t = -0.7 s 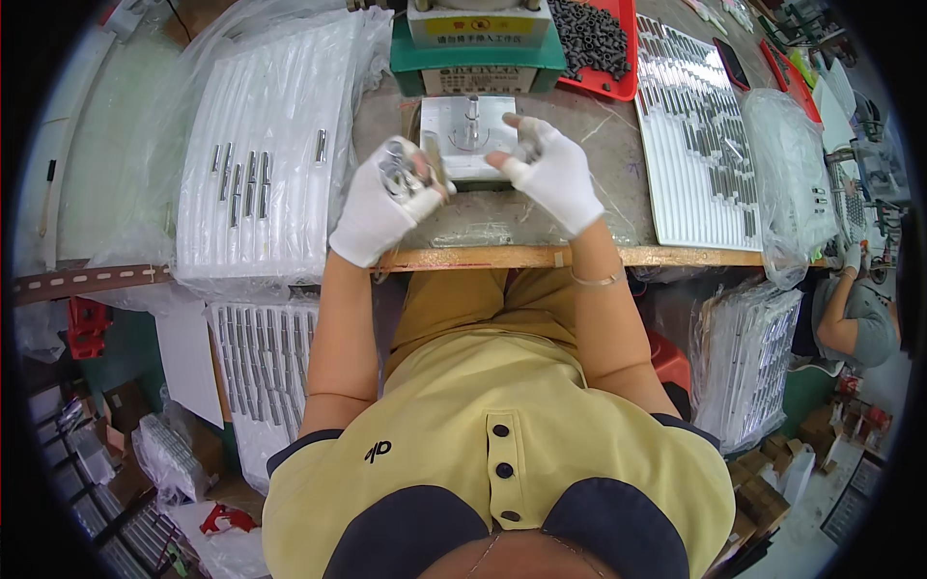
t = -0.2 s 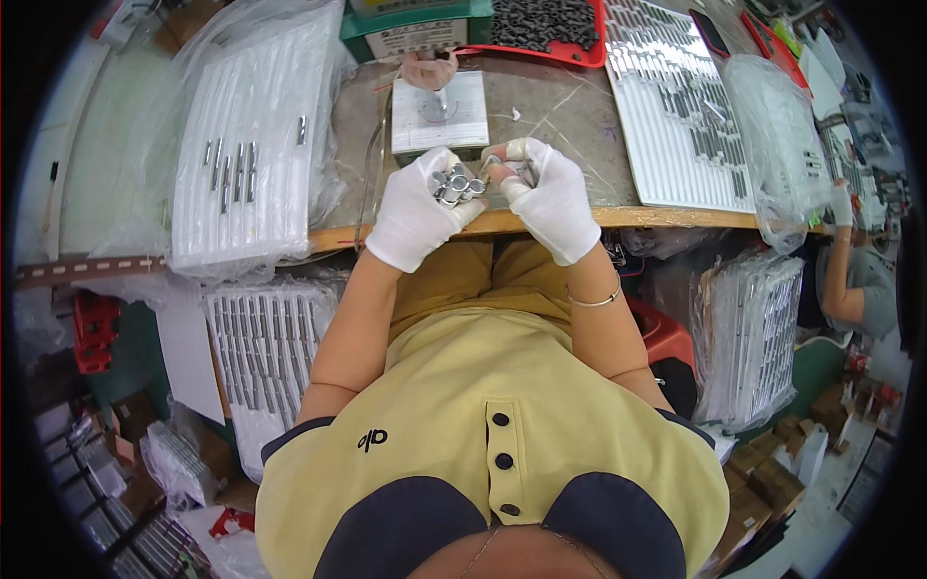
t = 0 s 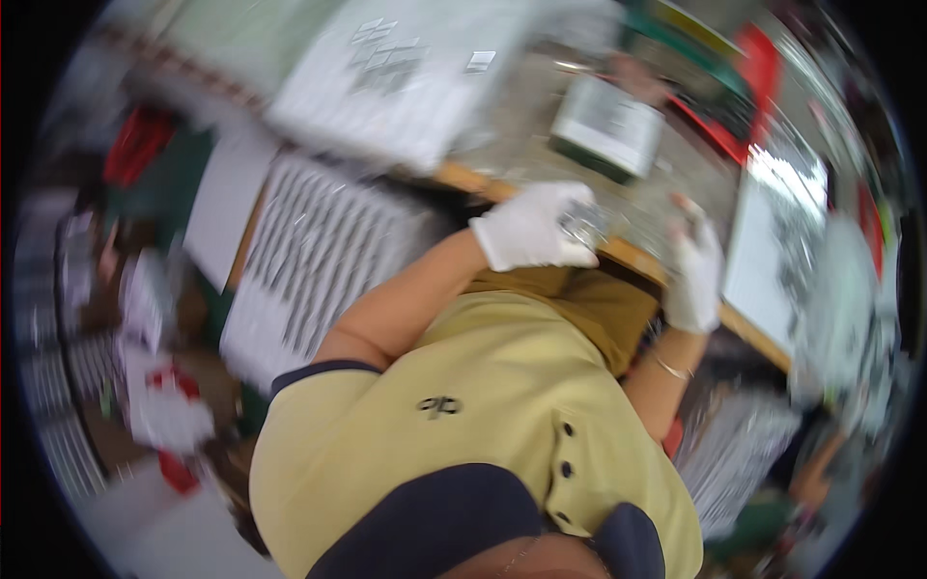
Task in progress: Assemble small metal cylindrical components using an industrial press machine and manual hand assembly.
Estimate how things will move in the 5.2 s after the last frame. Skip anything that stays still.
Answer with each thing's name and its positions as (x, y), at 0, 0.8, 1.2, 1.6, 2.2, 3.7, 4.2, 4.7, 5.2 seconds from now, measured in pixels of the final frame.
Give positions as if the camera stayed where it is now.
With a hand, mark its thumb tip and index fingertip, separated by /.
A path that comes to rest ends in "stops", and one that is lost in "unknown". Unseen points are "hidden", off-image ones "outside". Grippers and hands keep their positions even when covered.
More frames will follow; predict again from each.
bunch of shiny metal tubes: (582, 223) (278, 312) (273, 300) (253, 292) hidden hidden hidden hidden hidden
small slim metal piece: (683, 219) (731, 228) (733, 226) (737, 227) (735, 225) (736, 233) (732, 238) (727, 244) (725, 245)
left hand: (586, 266)/(576, 229) (286, 333)/(273, 316) (284, 312)/(265, 295) (246, 288)/(244, 293) (229, 302)/(230, 287) (280, 275)/(252, 276) (274, 279)/(251, 278) (268, 320)/(250, 321) (269, 321)/(254, 323)
right hand: (676, 223)/(679, 202) (717, 224)/(711, 211) (719, 225)/(713, 212) (721, 228)/(717, 213) (721, 226)/(717, 212) (719, 231)/(718, 216) (715, 232)/(708, 222) (711, 236)/(704, 225) (710, 238)/(703, 226)

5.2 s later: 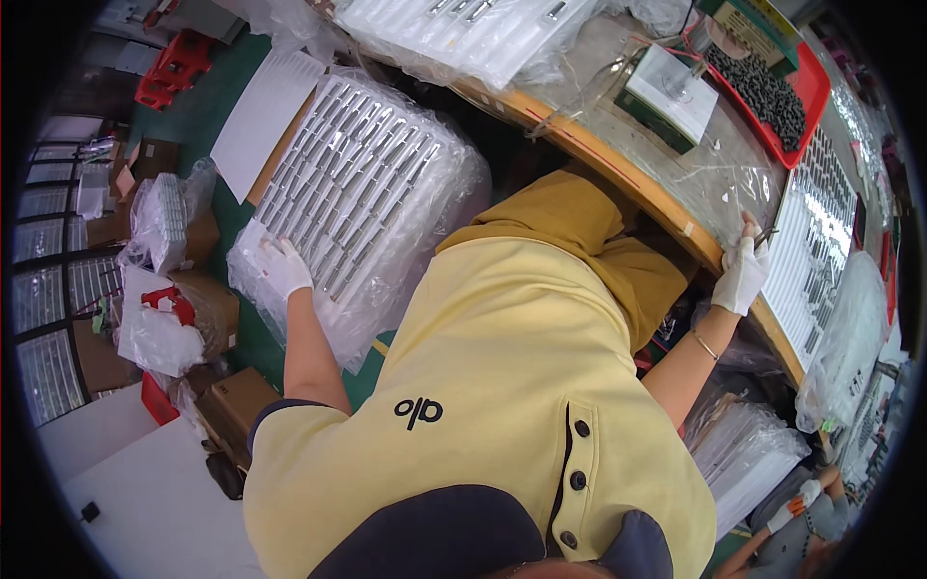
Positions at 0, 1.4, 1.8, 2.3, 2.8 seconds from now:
small slim metal piece: (763, 236) (750, 231) (734, 232) (747, 243) hidden
left hand: (282, 239)/(264, 241) (496, 206)/(516, 192) outside outside (514, 11)/outside
right hand: (750, 225)/(745, 214) (744, 223)/(735, 213) (744, 228)/(722, 219) (761, 234)/(740, 228) (791, 165)/(789, 158)

